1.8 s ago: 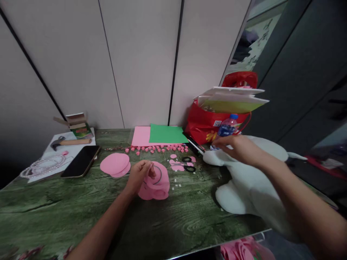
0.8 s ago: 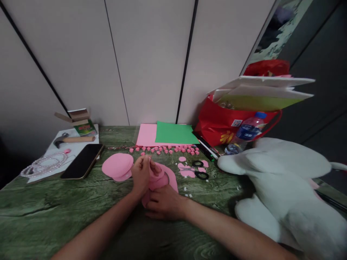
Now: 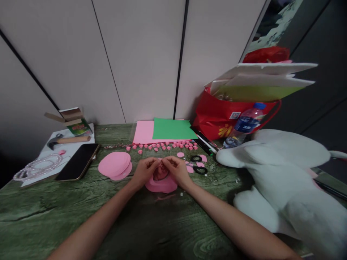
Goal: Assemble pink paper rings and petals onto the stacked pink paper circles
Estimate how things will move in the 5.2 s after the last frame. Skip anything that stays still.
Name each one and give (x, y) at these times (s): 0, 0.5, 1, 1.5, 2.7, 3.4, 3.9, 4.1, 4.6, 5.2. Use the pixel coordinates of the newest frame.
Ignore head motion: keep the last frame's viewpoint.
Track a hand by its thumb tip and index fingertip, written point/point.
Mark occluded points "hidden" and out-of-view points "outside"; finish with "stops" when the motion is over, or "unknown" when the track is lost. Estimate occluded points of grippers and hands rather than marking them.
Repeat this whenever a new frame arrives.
pink paper spiral strip: (160, 178) (157, 174) (151, 200) (161, 178) (157, 173) (156, 174) (156, 174) (156, 174) stops
left hand: (162, 161)/(161, 170) (152, 157)/(154, 160) (164, 169)/(163, 176) (159, 165)/(159, 173) (156, 164)/(158, 165) (155, 162)/(156, 166) stops
right hand: (163, 161)/(162, 163) (169, 169)/(158, 170) (168, 169)/(163, 170) (163, 164)/(161, 164) (162, 163)/(160, 160) (161, 165)/(161, 161) (162, 164)/(161, 160) stops

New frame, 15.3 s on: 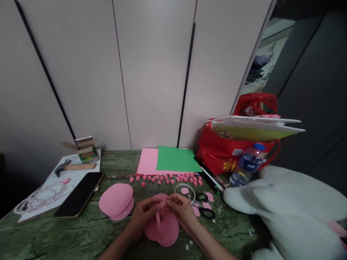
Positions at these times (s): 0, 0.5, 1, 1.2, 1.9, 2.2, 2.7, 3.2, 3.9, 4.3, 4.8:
left hand: (162, 205)/(164, 203) (162, 205)/(165, 205) (164, 206)/(168, 204) (165, 208)/(164, 212) (166, 207)/(166, 207) (165, 205)/(165, 211) (164, 203)/(162, 210) (165, 204)/(165, 208) (164, 205)/(164, 206) stops

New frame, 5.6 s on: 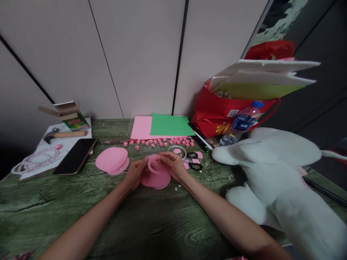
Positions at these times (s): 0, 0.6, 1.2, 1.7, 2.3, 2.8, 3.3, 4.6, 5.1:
left hand: (149, 159)/(154, 168) (156, 164)/(156, 174) (156, 165)/(158, 174) (157, 167)/(160, 175) stops
right hand: (161, 158)/(161, 155) (159, 160)/(161, 158) (160, 158)/(158, 156) (159, 158)/(159, 157) (158, 160)/(159, 158) (158, 162)/(158, 158) (157, 161)/(155, 158) (158, 160)/(153, 160) (158, 163)/(158, 159)

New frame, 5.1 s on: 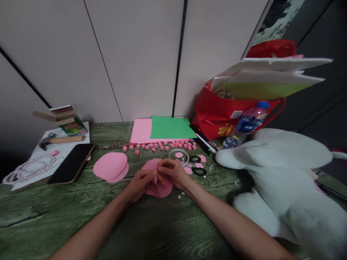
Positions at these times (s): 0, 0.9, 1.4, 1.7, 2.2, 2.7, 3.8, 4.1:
pink paper spiral strip: (157, 174) (157, 173) (158, 173) (155, 171) (153, 173) (153, 184) (156, 179) (158, 179)
left hand: (158, 173)/(162, 184) (157, 172)/(163, 182) (158, 173)/(163, 184) (157, 168)/(163, 180) (154, 168)/(156, 174) (156, 179)/(156, 181) (156, 177)/(154, 176) (158, 178)/(156, 176)
right hand: (160, 170)/(160, 165) (160, 166)/(156, 164) (160, 168)/(160, 165) (161, 166)/(158, 162) (157, 172)/(160, 167) (153, 182)/(157, 182) (161, 185)/(156, 183) (162, 183)/(158, 182)

